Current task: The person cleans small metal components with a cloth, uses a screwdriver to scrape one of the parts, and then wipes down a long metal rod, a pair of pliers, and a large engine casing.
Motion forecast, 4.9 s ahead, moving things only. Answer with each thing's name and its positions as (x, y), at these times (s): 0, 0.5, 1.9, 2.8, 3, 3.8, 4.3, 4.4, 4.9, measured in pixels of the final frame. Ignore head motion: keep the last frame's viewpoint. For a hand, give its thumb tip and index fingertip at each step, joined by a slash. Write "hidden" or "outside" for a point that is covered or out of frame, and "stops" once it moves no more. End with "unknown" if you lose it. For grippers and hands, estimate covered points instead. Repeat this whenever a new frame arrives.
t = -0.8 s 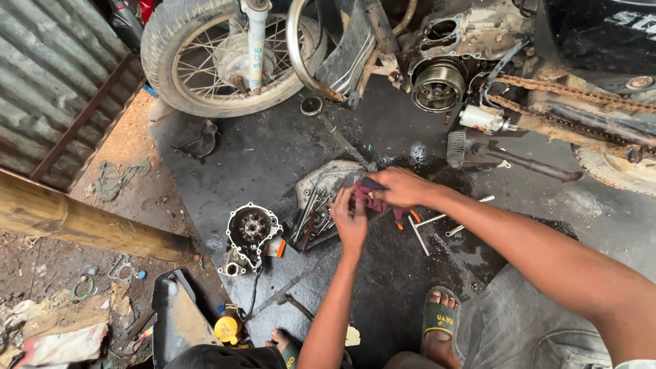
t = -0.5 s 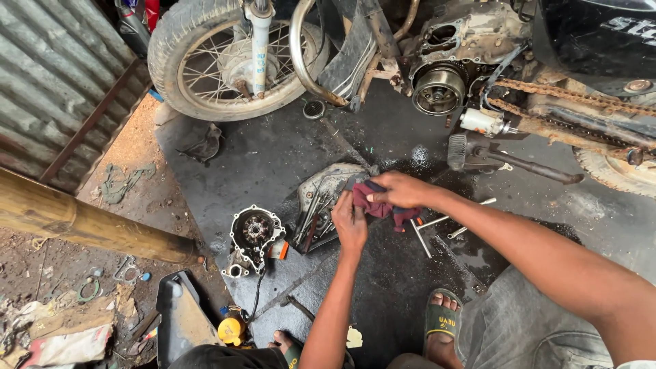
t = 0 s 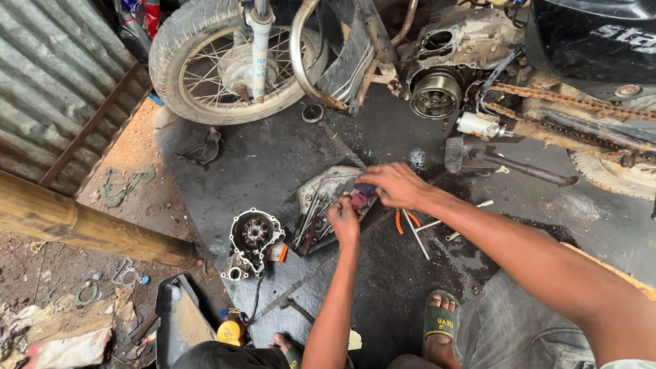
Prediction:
maroon and navy cloth: (362, 196) (378, 208) (390, 190) (413, 185) (405, 184) (396, 194) (388, 165) (389, 166) (387, 180)
thin metal rod: hidden hidden hidden hidden hidden (370, 182) (362, 172) (357, 173) (366, 169)
left hand: (345, 195)/(356, 203) (367, 206)/(374, 203) (372, 186)/(375, 183) (385, 182)/(393, 173) (385, 187)/(385, 174) (359, 194)/(369, 184) (356, 177)/(362, 187) (353, 178)/(357, 188) (363, 172)/(363, 164)
right hand: (386, 188)/(358, 179) (370, 209)/(367, 199) (396, 193)/(389, 181) (407, 165)/(409, 161) (399, 165)/(403, 160) (382, 181)/(383, 177) (382, 145)/(386, 139) (395, 134)/(394, 131) (372, 161)/(373, 162)

